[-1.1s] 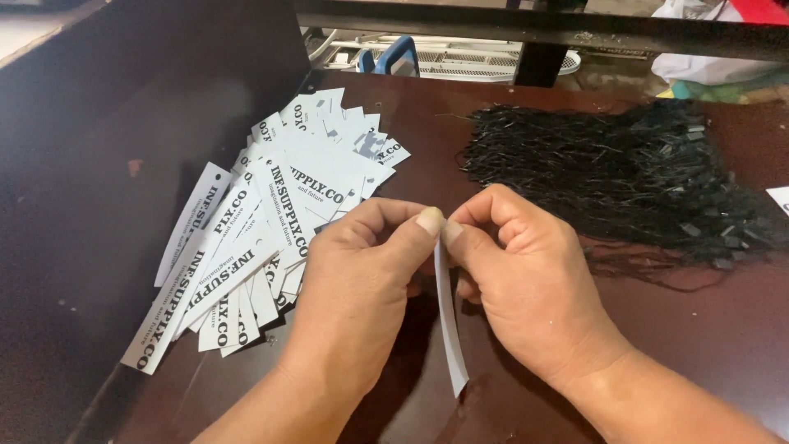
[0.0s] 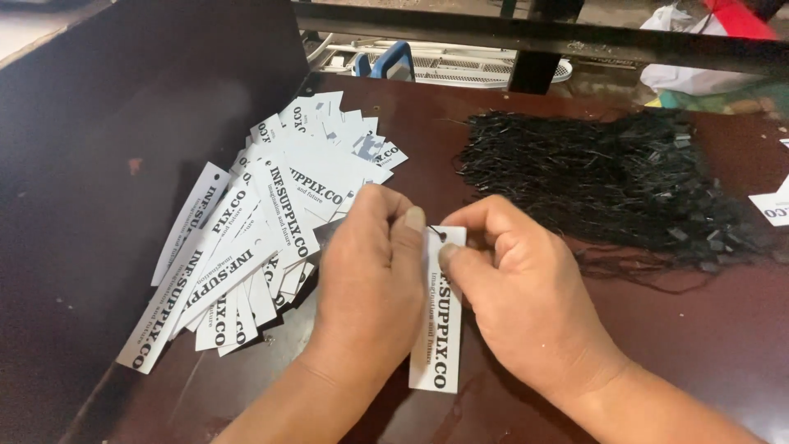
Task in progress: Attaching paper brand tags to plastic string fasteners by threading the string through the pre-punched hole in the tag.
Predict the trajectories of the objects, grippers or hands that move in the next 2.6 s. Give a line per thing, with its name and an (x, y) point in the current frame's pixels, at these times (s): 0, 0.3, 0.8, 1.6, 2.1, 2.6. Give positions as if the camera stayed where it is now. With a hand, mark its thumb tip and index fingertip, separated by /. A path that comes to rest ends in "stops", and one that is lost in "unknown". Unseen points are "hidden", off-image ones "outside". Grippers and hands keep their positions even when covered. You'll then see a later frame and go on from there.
white paper brand tag: (439, 310) (458, 345) (546, 327) (702, 342) (710, 333) (580, 250)
black string fastener: (435, 231) (457, 228) (564, 230) (745, 194) (763, 310) (629, 273)
left hand: (410, 217)/(408, 235) (435, 206)/(433, 222) (549, 234)/(516, 217) (736, 307)/(686, 301) (639, 307)/(635, 307) (517, 207)/(532, 220)
right hand: (450, 253)/(441, 247) (461, 256)/(457, 259) (564, 207)/(565, 216) (710, 178)/(729, 180) (766, 243)/(759, 234) (749, 351)/(704, 339)

